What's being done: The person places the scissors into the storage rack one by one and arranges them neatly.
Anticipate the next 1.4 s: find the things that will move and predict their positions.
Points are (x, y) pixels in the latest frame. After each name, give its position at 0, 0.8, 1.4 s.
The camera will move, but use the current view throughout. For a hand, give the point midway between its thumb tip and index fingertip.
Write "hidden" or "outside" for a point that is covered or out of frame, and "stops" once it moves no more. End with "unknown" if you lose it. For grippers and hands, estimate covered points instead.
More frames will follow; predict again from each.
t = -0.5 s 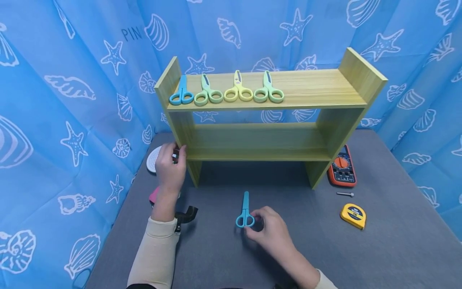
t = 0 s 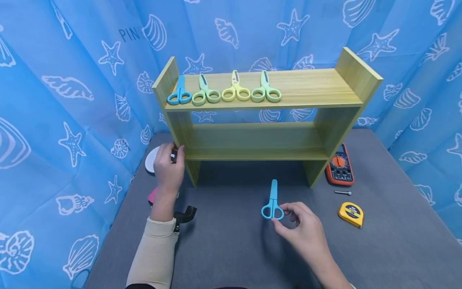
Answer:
light blue scissors with blade cap: (273, 201) (327, 159) (318, 90)
right hand: (281, 216) (337, 180) (333, 110)

